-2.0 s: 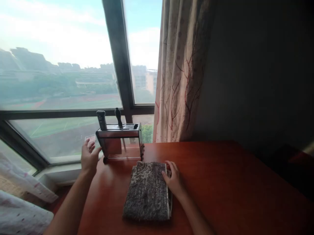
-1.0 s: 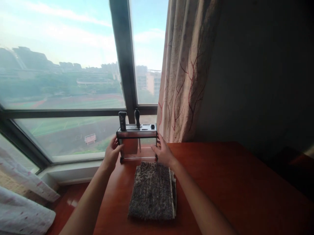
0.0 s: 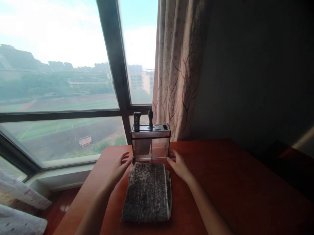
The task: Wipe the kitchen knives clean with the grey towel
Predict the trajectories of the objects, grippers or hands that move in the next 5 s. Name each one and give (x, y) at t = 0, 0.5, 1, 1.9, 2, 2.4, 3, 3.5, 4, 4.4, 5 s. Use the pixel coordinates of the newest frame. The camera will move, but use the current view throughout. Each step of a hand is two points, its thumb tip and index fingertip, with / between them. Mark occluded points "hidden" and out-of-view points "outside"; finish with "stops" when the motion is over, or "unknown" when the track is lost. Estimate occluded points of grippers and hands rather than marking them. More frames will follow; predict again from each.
grey towel: (147, 192) (150, 191) (152, 186) (153, 184) (153, 184) (150, 179) (153, 180) (154, 180) (152, 180) (153, 179) (154, 178)
left hand: (132, 157)/(130, 152) (147, 172)/(143, 172) (147, 170)/(147, 171) (144, 174)/(145, 162) (143, 173)/(144, 161) (138, 170)/(137, 163) (142, 171)/(141, 165) (144, 169)/(143, 163) (132, 155)/(130, 153) (133, 124)/(129, 120) (143, 113)/(141, 117)
right hand: (168, 158)/(169, 150) (161, 174)/(161, 169) (164, 170)/(164, 164) (169, 166)/(167, 158) (169, 165)/(165, 159) (173, 162)/(165, 160) (170, 164)/(157, 169) (162, 174)/(157, 172) (162, 171)/(155, 174) (163, 169)/(156, 171) (163, 169)/(156, 170)

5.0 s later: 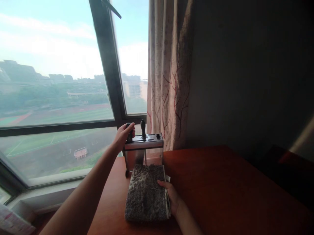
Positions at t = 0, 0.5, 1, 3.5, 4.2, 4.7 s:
grey towel: (147, 193) (147, 193) (147, 192) hidden (161, 189) (155, 197)
black-handled cleaver: (134, 149) (133, 131) hidden (155, 187) (155, 177) (160, 183)
left hand: (136, 124)/(134, 128) (128, 105)/(129, 111) unknown

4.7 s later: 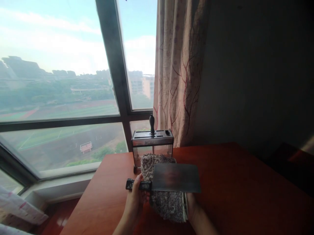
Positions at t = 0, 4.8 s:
black-handled cleaver: (168, 179) (169, 171)

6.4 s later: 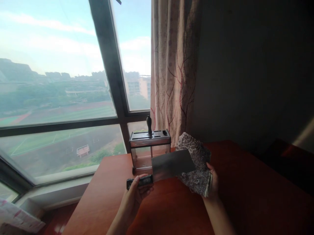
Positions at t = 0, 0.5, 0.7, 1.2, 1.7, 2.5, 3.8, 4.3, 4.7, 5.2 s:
grey towel: (196, 164) (198, 161) (198, 160) (204, 161) (163, 171) (182, 165) (188, 165) (198, 166) (157, 183) (169, 172)
black-handled cleaver: (165, 167) (163, 167) (161, 167) (159, 167) (158, 174) (158, 171) (161, 170) (159, 167) (157, 173) (154, 171)
left hand: (139, 176)/(147, 176) (141, 180)/(145, 175) (138, 179)/(142, 175) (137, 179)/(141, 174) (144, 183)/(144, 173) (137, 180)/(144, 173) (140, 181)/(147, 173) (137, 179)/(144, 171) (143, 181)/(147, 177) (135, 181)/(142, 173)
right hand: (206, 162)/(197, 158) (199, 162)/(199, 156) (193, 167)/(198, 161) (194, 171)/(201, 164) (161, 197)/(155, 175) (177, 179)/(179, 165) (181, 177)/(184, 163) (194, 174)/(199, 167) (159, 207)/(151, 185) (175, 186)/(165, 177)

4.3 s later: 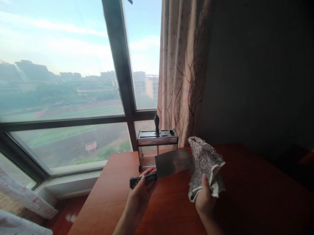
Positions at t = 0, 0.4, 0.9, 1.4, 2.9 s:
grey towel: (206, 167) (164, 182) (176, 171) (163, 180) (185, 166)
black-handled cleaver: (166, 166) (164, 172) (161, 169) (171, 171) (166, 173)
left hand: (144, 176)/(151, 169) (150, 179)/(154, 175) (143, 178)/(149, 171) (149, 181)/(156, 176) (152, 184)/(156, 172)
right hand: (203, 176)/(207, 169) (166, 206)/(158, 183) (182, 186)/(172, 177) (166, 205)/(157, 187) (182, 181)/(180, 163)

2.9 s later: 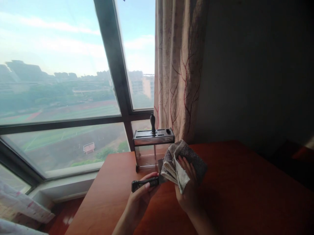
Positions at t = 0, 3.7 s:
black-handled cleaver: (162, 172) (170, 166)

